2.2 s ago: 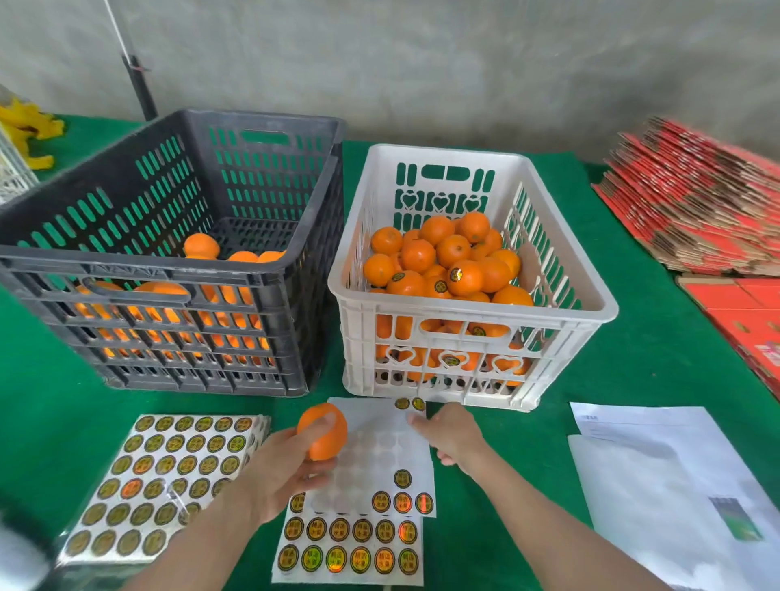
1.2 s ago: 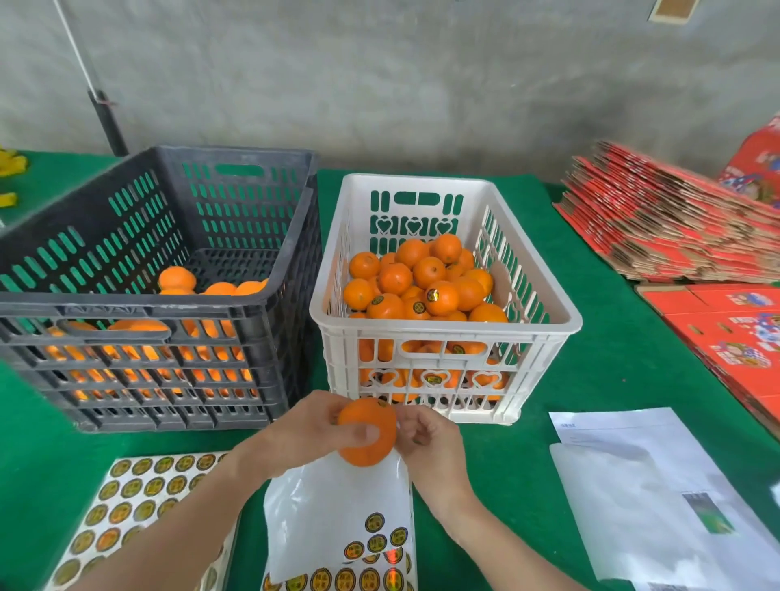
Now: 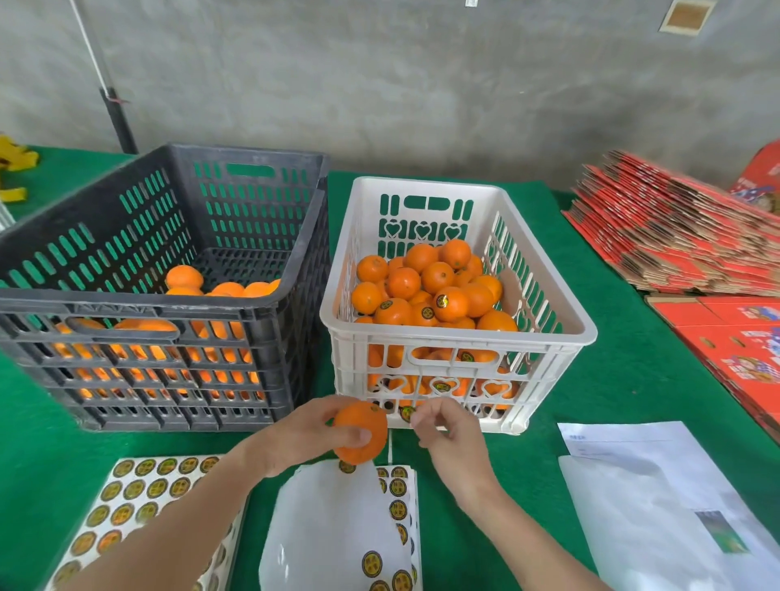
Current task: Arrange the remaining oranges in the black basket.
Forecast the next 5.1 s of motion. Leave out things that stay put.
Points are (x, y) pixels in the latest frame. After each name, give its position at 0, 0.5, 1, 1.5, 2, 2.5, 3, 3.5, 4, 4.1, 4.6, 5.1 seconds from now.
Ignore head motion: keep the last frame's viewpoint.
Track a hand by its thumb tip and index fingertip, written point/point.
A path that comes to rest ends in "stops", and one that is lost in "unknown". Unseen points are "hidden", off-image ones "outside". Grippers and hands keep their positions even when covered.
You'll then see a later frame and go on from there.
orange: (360, 431) (364, 401) (362, 402) (420, 242) (373, 263) stops
nearly empty white sticker sheet: (335, 531) (335, 531) (335, 531) (335, 531) (335, 531) (335, 531) (335, 531) (346, 520) (347, 522) (341, 528) (335, 495) (335, 495)
round gold sticker: (408, 414) (384, 413) (374, 408) (436, 241) (373, 255) hidden hidden hidden hidden hidden hidden hidden
round gold sticker: (347, 465) (347, 465) (347, 465) (347, 465) (347, 465) (347, 465) (347, 465) (360, 437) (367, 438) (368, 438) (287, 242) (249, 229)
left hand: (386, 439)/(380, 409) (368, 389)/(388, 375) (364, 387)/(384, 380) (381, 246)/(391, 269) (395, 293)/(390, 303) (371, 276)/(380, 273) (312, 434)/(323, 416) (352, 444)/(364, 443) (348, 451)/(368, 451) (343, 458)/(360, 460) (217, 274)/(221, 270) (252, 316)/(245, 318)
right hand: (413, 420)/(409, 425) (381, 404)/(386, 410) (368, 395)/(376, 382) (397, 268)/(429, 211) (371, 272)/(376, 247) (385, 280)/(375, 285) (359, 460)/(359, 468) (363, 431)/(366, 428) (370, 447)/(372, 456) (375, 443)/(377, 450) (303, 275)/(297, 253) (267, 271)/(252, 233)

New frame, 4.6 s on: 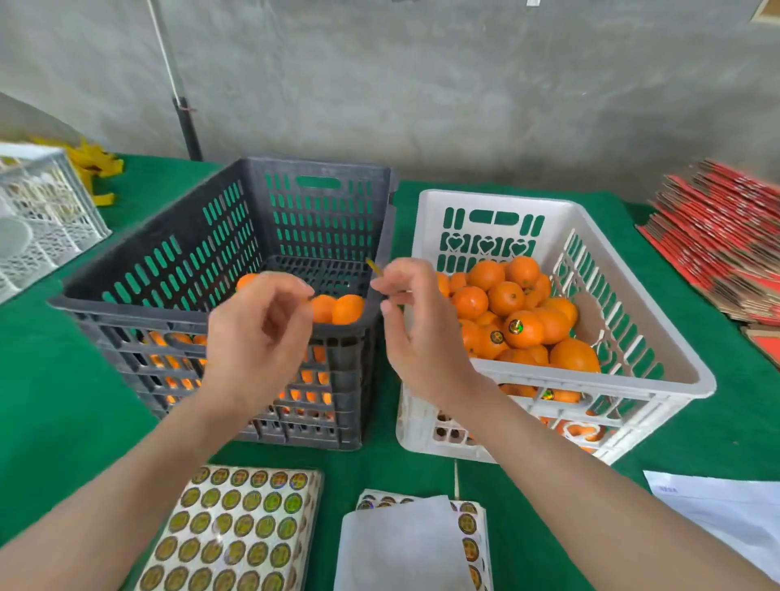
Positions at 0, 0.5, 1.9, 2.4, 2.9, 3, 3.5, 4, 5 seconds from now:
orange: hidden hidden (397, 315) (414, 320) (415, 319) (424, 316) (528, 258) (506, 284) (506, 284)
round gold sticker: (374, 267) (330, 248) (432, 324) (444, 324) (442, 324) (451, 322) (537, 257) hidden hidden
left hand: (306, 299)/(312, 295) (321, 331)/(312, 331) (407, 287)/(431, 298) (420, 291)/(453, 303) (416, 292)/(447, 295) (421, 288)/(464, 293) (471, 313)/(476, 300) (493, 310)/(497, 296) (345, 285)/(362, 260)
right hand: (387, 301)/(382, 278) (345, 291)/(334, 253) (432, 319)/(436, 326) (441, 316)/(450, 326) (432, 325)/(459, 262) (410, 360)/(429, 263) (524, 280)/(536, 237) (530, 273)/(546, 227) (353, 275)/(340, 230)

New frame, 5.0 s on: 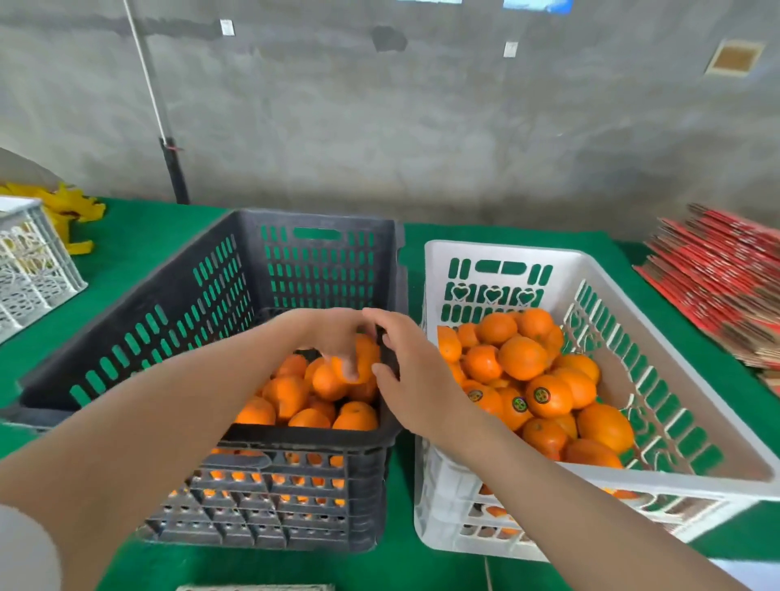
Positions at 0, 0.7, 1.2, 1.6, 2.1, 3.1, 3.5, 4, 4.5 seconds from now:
orange: (356, 358) (459, 445) (407, 582) outside (409, 545) (421, 579) (452, 570) (451, 552) (458, 549)
round gold sticker: hidden hidden outside outside outside outside (522, 579) (485, 578) (490, 579)
left hand: (364, 368)/(380, 334) (514, 512)/(473, 384) outside/(410, 567) outside (448, 574)/(414, 530) outside/(436, 558) outside/(464, 519) (463, 535)/(478, 514) (471, 537)/(470, 501)
right hand: (375, 361)/(360, 308) (436, 509)/(483, 404) outside (472, 590)/outside outside outside (515, 568)/(523, 571) (482, 567)/(492, 534) (496, 585)/(505, 510)

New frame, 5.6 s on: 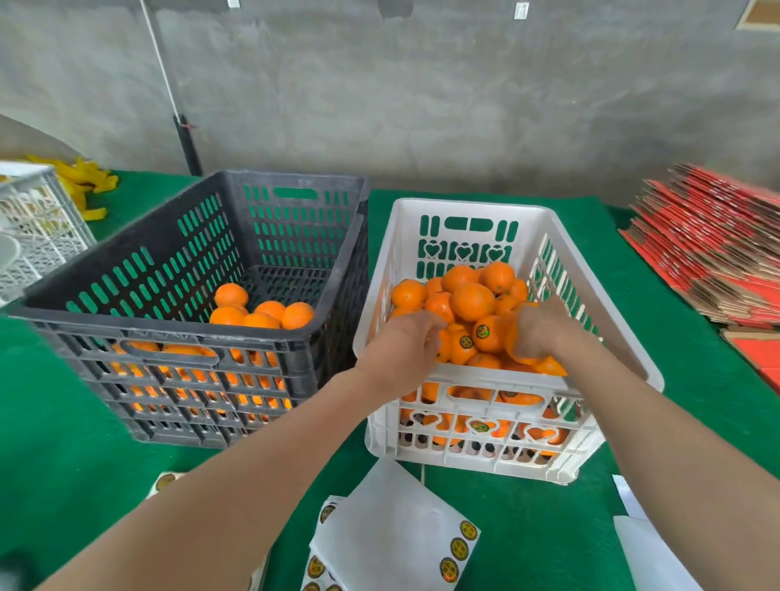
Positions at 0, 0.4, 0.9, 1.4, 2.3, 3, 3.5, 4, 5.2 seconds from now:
orange: hidden hidden hidden (242, 311) (225, 336) (374, 482) (365, 467) (349, 458) (364, 463)
nearly empty white sticker sheet: (395, 531) (395, 531) (395, 531) (395, 531) (395, 531) (376, 555) (374, 526) (341, 519) (350, 562)
round gold sticker: (468, 530) (468, 530) (468, 530) (468, 530) (468, 530) (466, 523) (464, 518) (439, 528) (414, 473)
round gold sticker: (459, 548) (459, 548) (459, 548) (459, 548) (459, 548) (448, 557) (446, 538) (421, 551) outside
left hand: (436, 332)/(444, 317) (271, 231)/(287, 215) (258, 333)/(260, 310) (247, 332)/(269, 303) (217, 392)/(262, 298) (399, 505)/(388, 483) (383, 492)/(378, 454) (375, 475)/(366, 452) (366, 483)/(384, 442)
right hand: (519, 346)/(522, 343) (325, 267)/(316, 243) (287, 285)/(265, 241) (296, 288)/(274, 248) (392, 371)/(373, 371) (417, 526)/(449, 530) (433, 489)/(429, 461) (438, 543)/(427, 523) (413, 473)/(413, 471)

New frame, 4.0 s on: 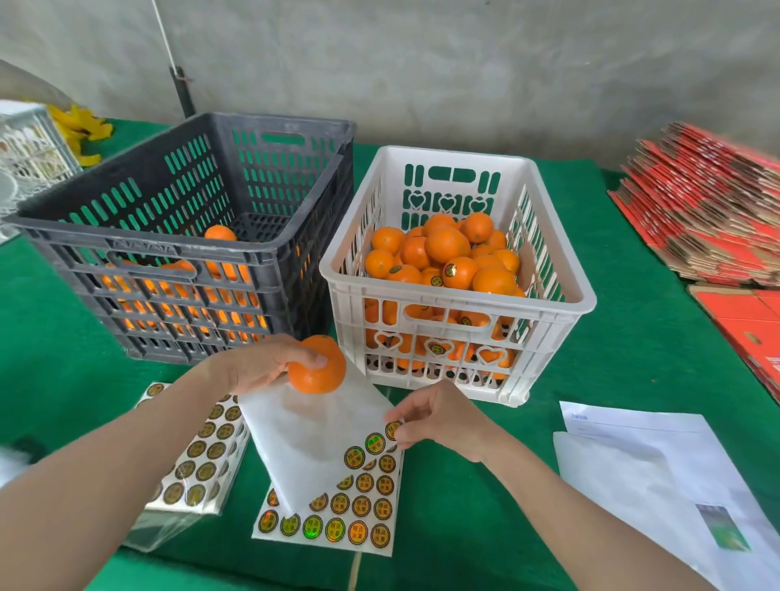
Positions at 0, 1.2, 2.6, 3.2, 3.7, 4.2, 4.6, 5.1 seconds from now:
orange: (316, 364) (329, 367) (409, 217) (484, 240) stops
orange: hidden hidden hidden hidden hidden (236, 271) (224, 180) (267, 231)
nearly empty white sticker sheet: (314, 429) (321, 465) (323, 439) stops
round gold sticker: (395, 430) (371, 377) (423, 225) hidden hidden hidden hidden hidden
round gold sticker: (375, 444) (350, 472) hidden hidden hidden hidden hidden hidden
left hand: (334, 372)/(333, 364) (321, 371)/(350, 356) (376, 209)/(389, 221) (402, 259)/(396, 254) (228, 153)/(241, 154) (233, 290)/(263, 266) (221, 208)/(248, 159) (261, 191)/(304, 223)
right hand: (391, 439)/(382, 421) (368, 374)/(366, 368) (375, 230)/(415, 173) (480, 249)/(503, 207) (267, 196)/(267, 167) (261, 215)/(250, 194) (283, 191)/(267, 177) (262, 270)/(276, 193)

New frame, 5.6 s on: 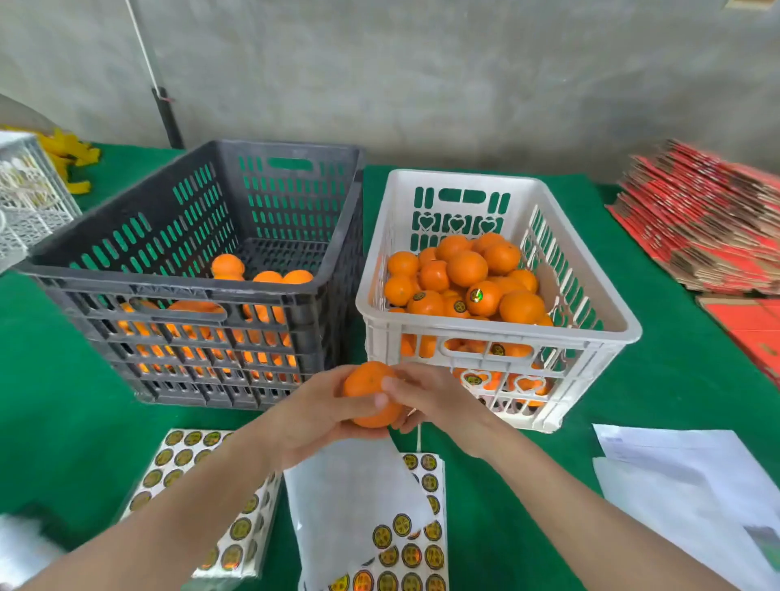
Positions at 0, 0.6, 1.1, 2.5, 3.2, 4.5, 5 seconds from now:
orange: (373, 395) (327, 430) (332, 411) (354, 423) (357, 406) (475, 231) hidden
nearly empty white sticker sheet: (353, 502) (351, 510) (360, 474) (337, 506) (341, 485) stops
round gold sticker: (401, 525) (397, 525) (400, 508) (421, 441) (371, 414) hidden hidden
left hand: (394, 394)/(394, 379) (346, 432)/(335, 423) (350, 420)/(347, 399) (374, 432)/(370, 410) (352, 426)/(372, 375) (430, 279)/(427, 271) (441, 279)/(442, 262)
right hand: (376, 375)/(371, 376) (371, 458)/(398, 459) (389, 418)/(389, 410) (418, 449)/(417, 437) (370, 407)/(377, 377) (470, 249)/(475, 206) (510, 251)/(529, 216)

